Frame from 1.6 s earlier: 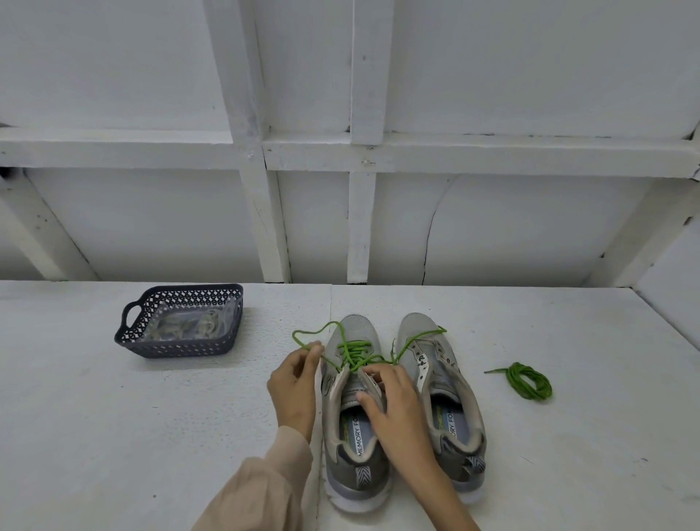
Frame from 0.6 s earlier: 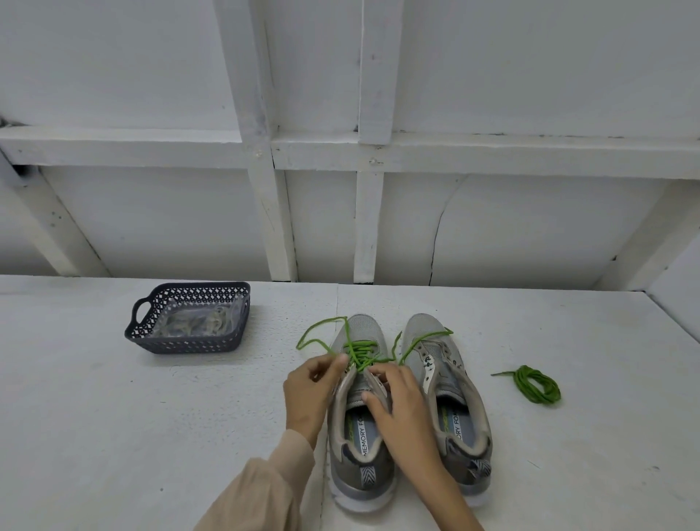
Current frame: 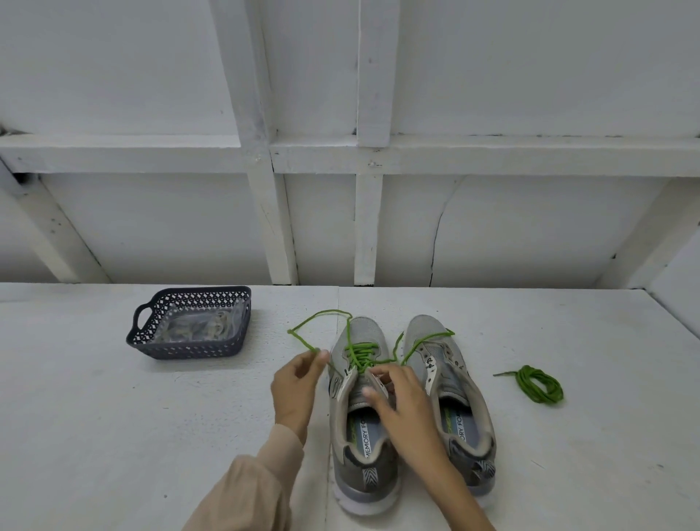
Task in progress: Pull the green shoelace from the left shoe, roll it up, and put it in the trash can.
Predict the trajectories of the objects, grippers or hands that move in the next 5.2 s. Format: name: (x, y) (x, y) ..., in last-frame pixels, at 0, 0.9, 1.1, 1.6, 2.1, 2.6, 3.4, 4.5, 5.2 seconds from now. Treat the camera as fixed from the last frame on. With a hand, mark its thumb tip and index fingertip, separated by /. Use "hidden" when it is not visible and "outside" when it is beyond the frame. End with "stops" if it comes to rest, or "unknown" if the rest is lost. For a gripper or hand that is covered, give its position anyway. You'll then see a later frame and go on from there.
left hand: (326, 352)/(323, 352) (364, 392)/(344, 362) (363, 393)/(342, 364) (364, 396)/(344, 363) (362, 393)/(344, 362) (359, 393)/(343, 360) (360, 391)/(343, 359) (359, 393)/(343, 360) (358, 377)/(353, 361)
right hand: (362, 384)/(369, 370) (375, 359)/(384, 359) (366, 352)/(381, 356) (369, 351)/(379, 358) (368, 358)/(380, 361) (376, 314)/(386, 326) (365, 345)/(383, 352) (367, 355)/(386, 359) (365, 355)/(388, 366)

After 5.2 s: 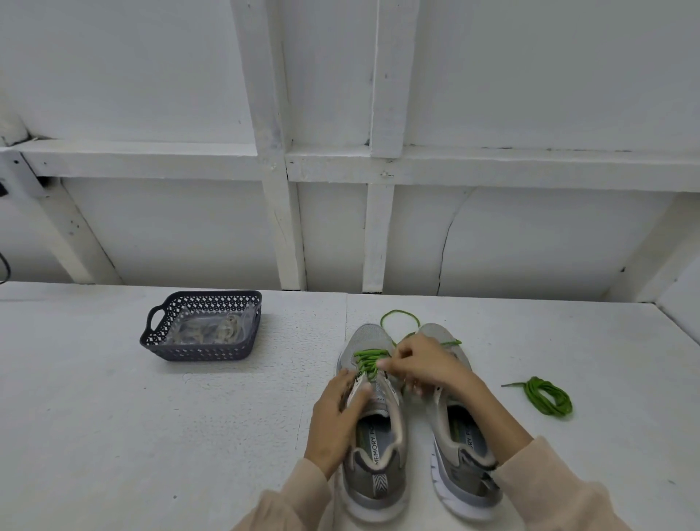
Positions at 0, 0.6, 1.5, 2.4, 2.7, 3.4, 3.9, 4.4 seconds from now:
left hand: (367, 384)/(363, 367) (369, 367)/(358, 375) (360, 357)/(355, 369) (350, 344)/(346, 358) (353, 351)/(348, 366) (322, 341)/(325, 351) (358, 355)/(355, 371) (350, 356)/(349, 361)
right hand: (374, 361)/(397, 373) (374, 399)/(387, 381) (377, 399)/(387, 382) (384, 397)/(386, 364) stops

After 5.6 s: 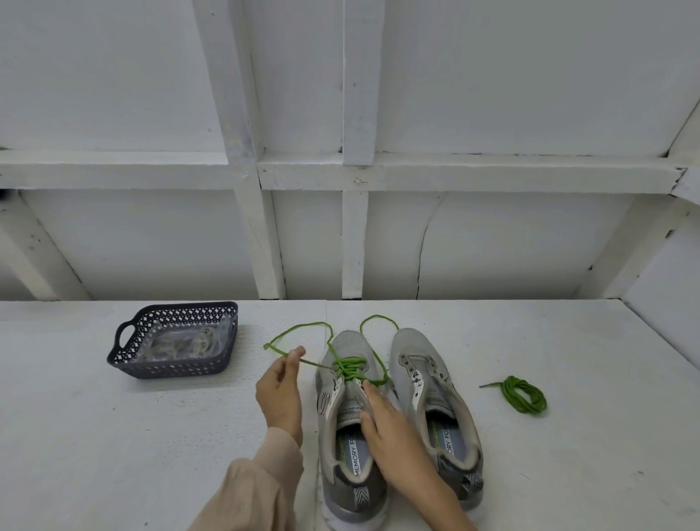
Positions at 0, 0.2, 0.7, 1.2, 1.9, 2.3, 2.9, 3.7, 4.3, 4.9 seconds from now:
left hand: (299, 350)/(306, 349) (329, 368)/(322, 373) (358, 397)/(339, 370) (360, 399)/(335, 369) stops
right hand: (361, 407)/(361, 372) (359, 387)/(352, 402) (372, 374)/(360, 376) (354, 366)/(364, 376) (360, 359)/(364, 365) (365, 370)/(365, 373) (363, 371)/(370, 372) (353, 370)/(368, 373) (362, 328)/(374, 345) (358, 352)/(371, 364)

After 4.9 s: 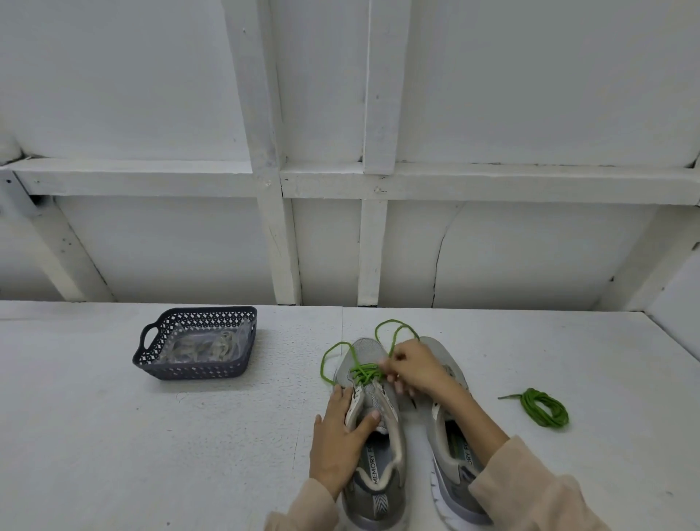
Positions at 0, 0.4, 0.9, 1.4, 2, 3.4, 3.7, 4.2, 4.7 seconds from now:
left hand: (381, 411)/(353, 379) (381, 411)/(353, 378) (381, 413)/(353, 380) (382, 415)/(353, 382) (384, 415)/(354, 381) (355, 363)/(349, 367) (353, 363)/(346, 371) (354, 359)/(352, 362) (347, 354)/(341, 367)
right hand: (376, 360)/(389, 372) (382, 356)/(392, 371) (393, 344)/(400, 360) (380, 351)/(393, 369) (387, 336)/(398, 351) (365, 399)/(380, 392) (363, 400)/(379, 392) (366, 400)/(388, 404) (376, 396)/(377, 381)

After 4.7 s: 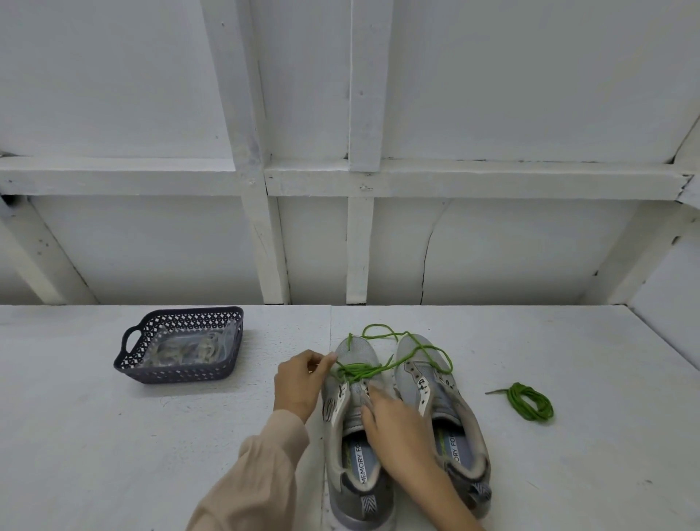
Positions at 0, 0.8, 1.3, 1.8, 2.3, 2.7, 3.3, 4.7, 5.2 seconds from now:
left hand: (334, 353)/(329, 366) (345, 375)/(343, 384) (322, 358)/(322, 355) (346, 374)/(340, 383) (319, 357)/(318, 362) (330, 357)/(328, 357) (324, 362)/(321, 364) (359, 389)/(330, 370) (357, 407)/(330, 374)
right hand: (363, 395)/(364, 380) (364, 395)/(364, 381) (364, 396)/(364, 381) (364, 396)/(365, 379) (364, 397)/(365, 378) (364, 398)/(365, 383) (364, 397)/(366, 377) (382, 374)/(370, 375) (368, 367)/(371, 371)

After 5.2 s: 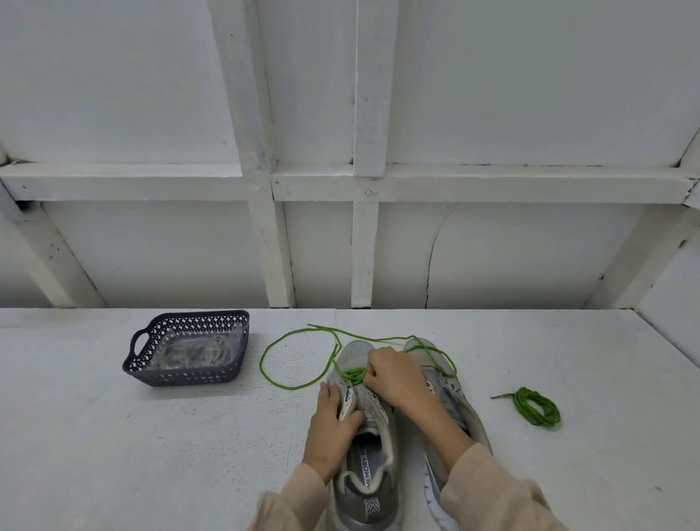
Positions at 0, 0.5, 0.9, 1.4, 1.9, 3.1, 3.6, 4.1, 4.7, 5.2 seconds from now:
right hand: (373, 370)/(376, 375) (374, 375)/(375, 379) (372, 374)/(374, 371) (373, 376)/(378, 373) (378, 368)/(386, 371) (396, 358)/(386, 364) (388, 343)/(392, 354) (379, 382)/(384, 385) (377, 369)/(382, 376) (383, 349)/(387, 361)

